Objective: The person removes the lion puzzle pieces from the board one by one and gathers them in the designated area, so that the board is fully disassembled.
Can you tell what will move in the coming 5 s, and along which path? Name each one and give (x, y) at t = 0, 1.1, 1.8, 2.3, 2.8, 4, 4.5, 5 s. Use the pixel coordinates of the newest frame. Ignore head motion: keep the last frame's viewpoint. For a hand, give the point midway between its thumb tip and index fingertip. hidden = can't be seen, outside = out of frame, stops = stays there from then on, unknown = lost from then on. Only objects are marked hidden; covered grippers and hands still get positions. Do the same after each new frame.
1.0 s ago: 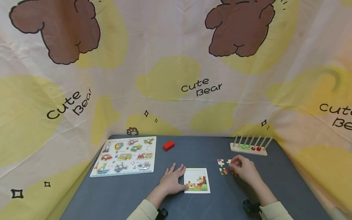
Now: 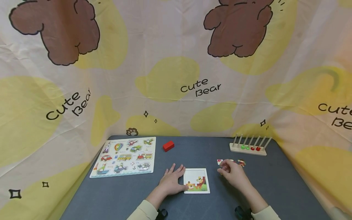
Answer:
jigsaw piece with orange lion pattern: (201, 180) (201, 180) (201, 180) (201, 180) (201, 180) (199, 178) (201, 172) (207, 168)
right hand: (218, 168) (207, 171) (201, 175) (197, 179) (197, 181) (196, 178) (199, 171) (205, 168)

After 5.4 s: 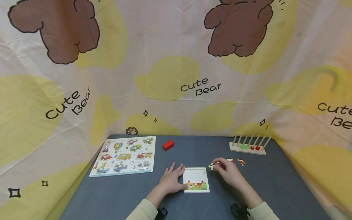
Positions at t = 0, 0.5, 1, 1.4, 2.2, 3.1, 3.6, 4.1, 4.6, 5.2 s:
jigsaw piece with orange lion pattern: (212, 166) (218, 165) (223, 164) (229, 164) (238, 166) (243, 170) stops
right hand: (211, 165) (217, 164) (223, 163) (228, 163) (237, 164) (244, 169) (245, 169) (245, 169) (242, 166) (234, 165)

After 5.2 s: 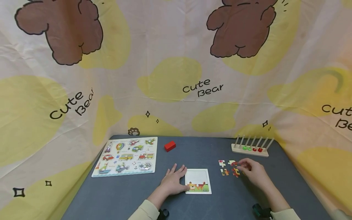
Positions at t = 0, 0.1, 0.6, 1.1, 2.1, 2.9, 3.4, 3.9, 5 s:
right hand: (236, 166) (234, 167) (227, 168) (222, 169) (210, 170) (202, 175) (194, 181) (190, 184) (188, 188)

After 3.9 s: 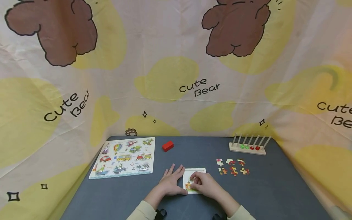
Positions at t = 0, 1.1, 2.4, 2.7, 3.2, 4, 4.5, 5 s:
jigsaw piece with yellow lion cub face: (189, 186) (188, 187) (189, 186) (189, 185) (191, 184) (202, 174) (208, 172) (213, 171)
right hand: (188, 184) (186, 187) (187, 186) (187, 184) (188, 181) (197, 169) (204, 168) (210, 167)

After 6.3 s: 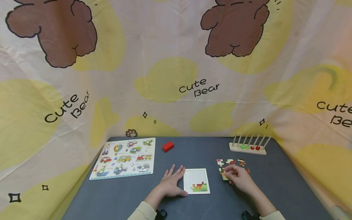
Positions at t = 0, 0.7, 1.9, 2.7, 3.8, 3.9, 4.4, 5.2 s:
right hand: (222, 173) (223, 179) (222, 172) (213, 173) (196, 179) (195, 179) (191, 183) (191, 188)

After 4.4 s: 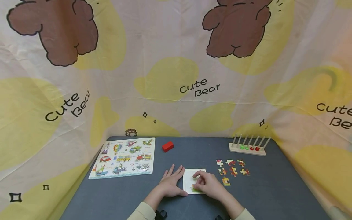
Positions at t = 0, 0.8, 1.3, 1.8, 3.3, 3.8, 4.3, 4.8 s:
jigsaw piece with green grass edge: (195, 188) (195, 188) (195, 188) (195, 187) (201, 180) (208, 175) (215, 174) (223, 174)
right hand: (191, 183) (191, 189) (191, 190) (191, 189) (197, 177) (205, 174) (213, 172) (221, 172)

